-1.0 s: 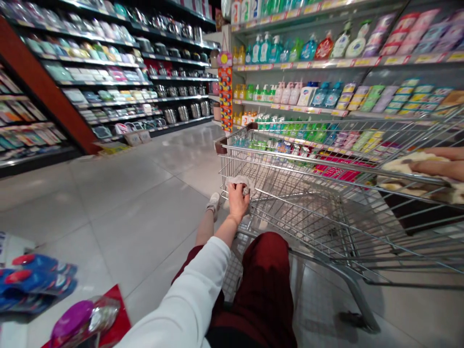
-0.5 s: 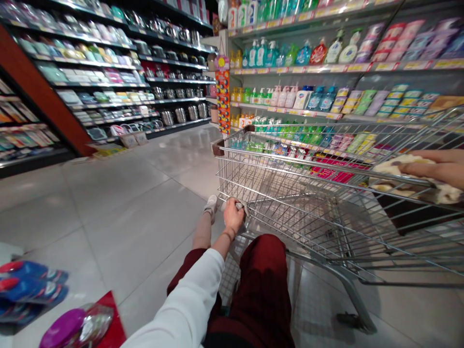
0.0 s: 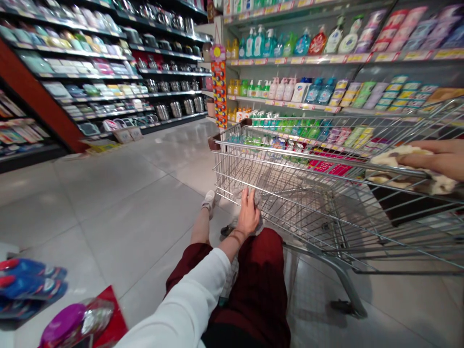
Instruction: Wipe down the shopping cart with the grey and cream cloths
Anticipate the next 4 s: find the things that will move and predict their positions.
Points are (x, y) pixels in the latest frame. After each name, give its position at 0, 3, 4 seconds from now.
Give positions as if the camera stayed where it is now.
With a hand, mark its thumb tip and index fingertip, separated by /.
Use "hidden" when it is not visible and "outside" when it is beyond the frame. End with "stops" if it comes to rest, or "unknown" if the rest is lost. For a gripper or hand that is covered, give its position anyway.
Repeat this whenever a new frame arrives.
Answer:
grey cloth: (254, 208) (288, 209) (323, 204)
cream patterned cloth: (406, 168) hidden (397, 165)
left hand: (255, 210)/(254, 192) (283, 219)/(298, 210) (334, 230)/(352, 225)

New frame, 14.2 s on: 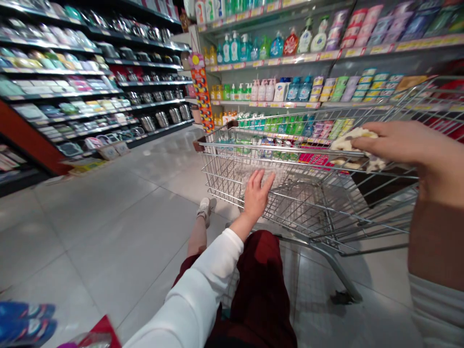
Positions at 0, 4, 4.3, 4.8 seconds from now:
grey cloth: (258, 178) (228, 239) (212, 156) (177, 119)
cream patterned cloth: (354, 148) (360, 143) (335, 136) (200, 245)
left hand: (260, 190)/(273, 174) (220, 245)/(232, 229) (201, 167)/(207, 149) unknown
right hand: (352, 143)/(358, 141) (319, 138)/(330, 142) (330, 133)/(338, 129) (182, 225)/(198, 235)

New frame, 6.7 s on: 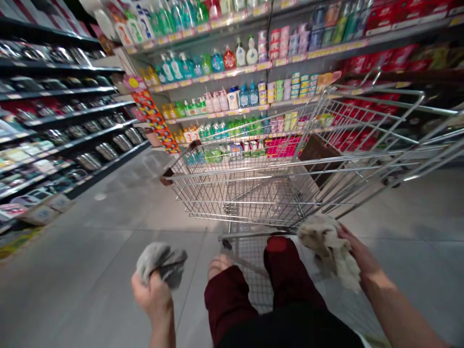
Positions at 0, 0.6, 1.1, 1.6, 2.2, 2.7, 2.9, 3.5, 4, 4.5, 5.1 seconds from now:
grey cloth: (162, 263) (225, 161) (224, 165) (223, 165) (221, 167) stops
cream patterned cloth: (328, 246) (397, 288) (296, 193) (265, 202) (303, 174) (323, 179) (338, 169) (375, 164) (326, 203) (399, 176) (455, 159)
left hand: (163, 260)/(161, 246) (214, 161)/(211, 157) (213, 166)/(213, 163) (212, 167)/(211, 162) (211, 168)/(209, 163) stops
right hand: (332, 225)/(321, 222) (397, 265)/(402, 262) (302, 189)/(302, 182) (260, 212)/(246, 209) (291, 186)/(278, 179) (306, 189)/(297, 183) (321, 180)/(313, 174) (353, 180)/(344, 169) (319, 214)/(309, 209) (372, 183)/(377, 169) (424, 172)/(446, 152)

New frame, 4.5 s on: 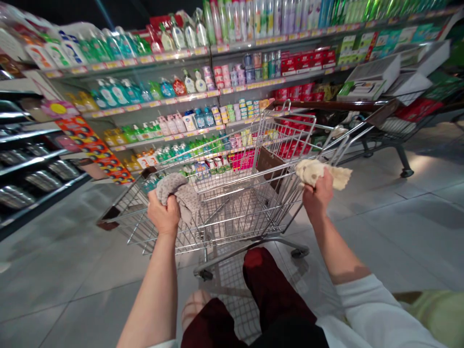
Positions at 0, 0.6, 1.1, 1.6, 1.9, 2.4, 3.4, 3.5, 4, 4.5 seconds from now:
cream patterned cloth: (321, 174) (345, 158) (300, 214) (292, 209) (276, 229) (266, 223) (233, 224) (228, 213) (223, 222) (215, 235)
right hand: (308, 183)/(308, 171) (334, 169)/(340, 154) (296, 221)/(292, 214) (287, 216)/(285, 210) (280, 233)/(277, 229) (263, 229)/(262, 231) (234, 232)/(232, 231) (230, 227)/(226, 223) (223, 230)/(220, 230) (212, 244)/(213, 243)

